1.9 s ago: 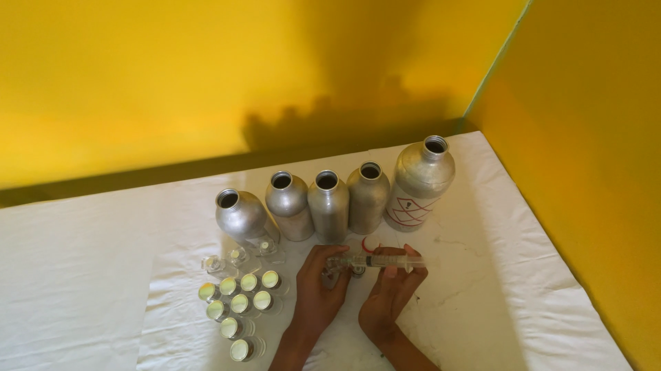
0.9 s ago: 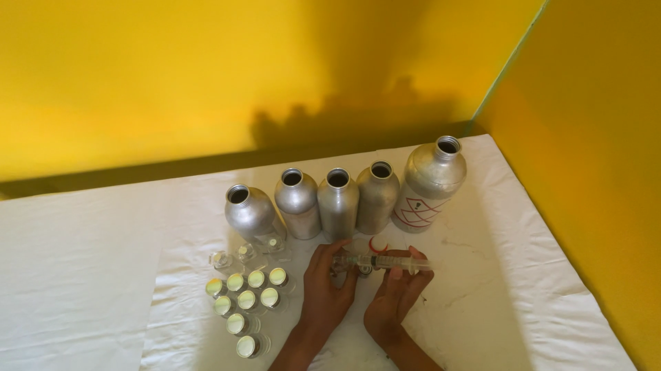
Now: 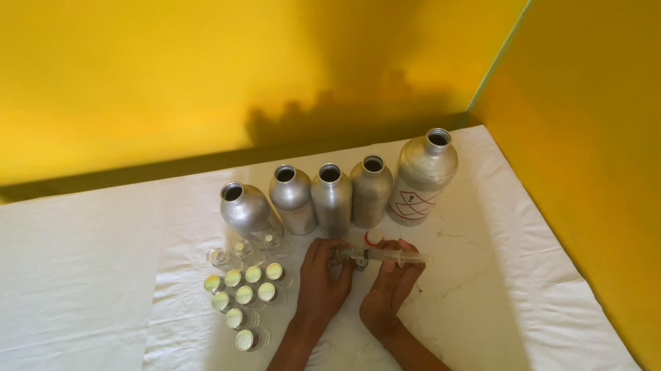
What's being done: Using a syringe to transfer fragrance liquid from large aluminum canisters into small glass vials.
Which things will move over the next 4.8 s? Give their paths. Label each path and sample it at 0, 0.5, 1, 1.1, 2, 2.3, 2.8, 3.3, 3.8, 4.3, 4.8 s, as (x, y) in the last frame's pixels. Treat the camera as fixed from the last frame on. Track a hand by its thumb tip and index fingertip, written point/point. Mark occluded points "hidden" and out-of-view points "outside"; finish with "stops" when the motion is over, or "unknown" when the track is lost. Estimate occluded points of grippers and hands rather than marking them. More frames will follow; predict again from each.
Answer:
clear plastic syringe: (386, 256) (387, 232) (365, 207) (369, 209) (408, 218) (411, 217) (406, 217) (370, 207) (346, 198) (364, 201) (387, 205)
left hand: (351, 262)/(345, 245) (354, 261)/(343, 238) (355, 253)/(340, 239) (354, 253)/(341, 240) (360, 256)/(345, 251) (360, 257)/(345, 251) (361, 258)/(343, 248) (350, 259)/(337, 245) (351, 264)/(330, 250) (347, 263)/(333, 246) (349, 264)/(335, 246)
right hand: (387, 262)/(398, 243) (377, 239)/(377, 211) (381, 190)/(352, 200) (405, 181)/(363, 217) (448, 189)/(418, 229) (452, 188)/(422, 226) (440, 189)/(416, 227) (399, 173)/(372, 217) (373, 165)/(344, 210) (398, 159)/(370, 210) (421, 166)/(400, 213)

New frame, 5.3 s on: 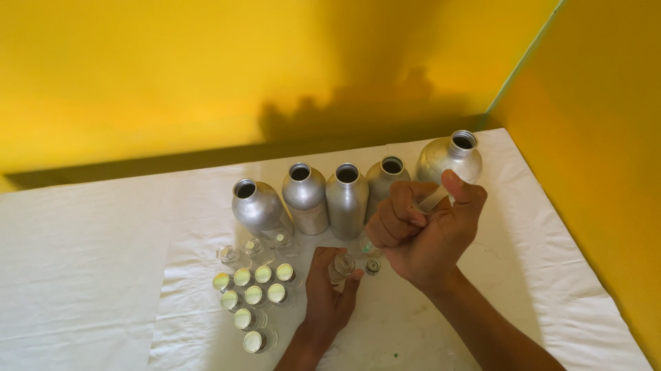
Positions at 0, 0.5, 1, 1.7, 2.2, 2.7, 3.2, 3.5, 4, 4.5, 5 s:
clear plastic syringe: (414, 212) (415, 213) (413, 213) (386, 212) (376, 209) (373, 203) (371, 207) (371, 206) (377, 203) (381, 215) (397, 220)
right hand: (451, 176)/(427, 222) (451, 176)/(428, 221) (444, 180)/(424, 222) (405, 178)/(380, 216) (413, 184)/(375, 194) (397, 178)/(368, 180) (387, 187)/(360, 191) (388, 189)/(364, 192) (396, 185)/(370, 181) (416, 182)/(374, 229) (429, 185)/(399, 232)

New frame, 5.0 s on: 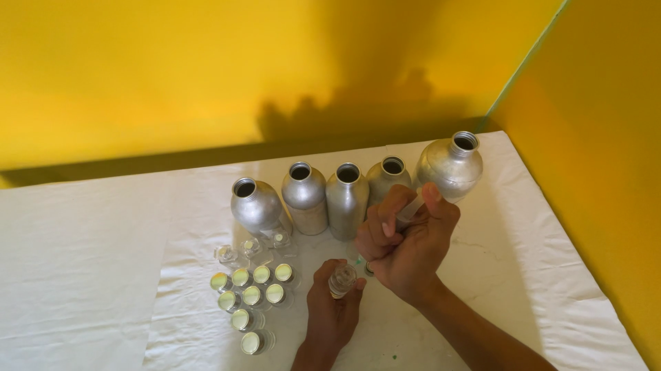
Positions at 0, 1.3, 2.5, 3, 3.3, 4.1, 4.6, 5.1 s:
clear plastic syringe: (399, 223) (394, 222) (391, 221) (397, 220) (396, 215) (397, 189) (345, 157) (290, 154)
small open glass vial: (342, 279) (342, 281) (343, 281) (342, 281) (343, 282) (342, 283) (334, 285) (332, 291)
left hand: (362, 283)/(342, 262) (361, 284)/(342, 263) (363, 285)/(345, 263) (361, 284)/(342, 262) (362, 286)/(346, 263) (360, 286)/(342, 265) (351, 287)/(335, 269) (350, 293)/(335, 274)
right hand: (432, 187)/(401, 234) (410, 192)/(393, 229) (426, 190)/(367, 202) (424, 187)/(375, 218) (420, 178)/(382, 220) (429, 178)/(391, 163) (357, 153)/(353, 164) (294, 157)/(289, 158)

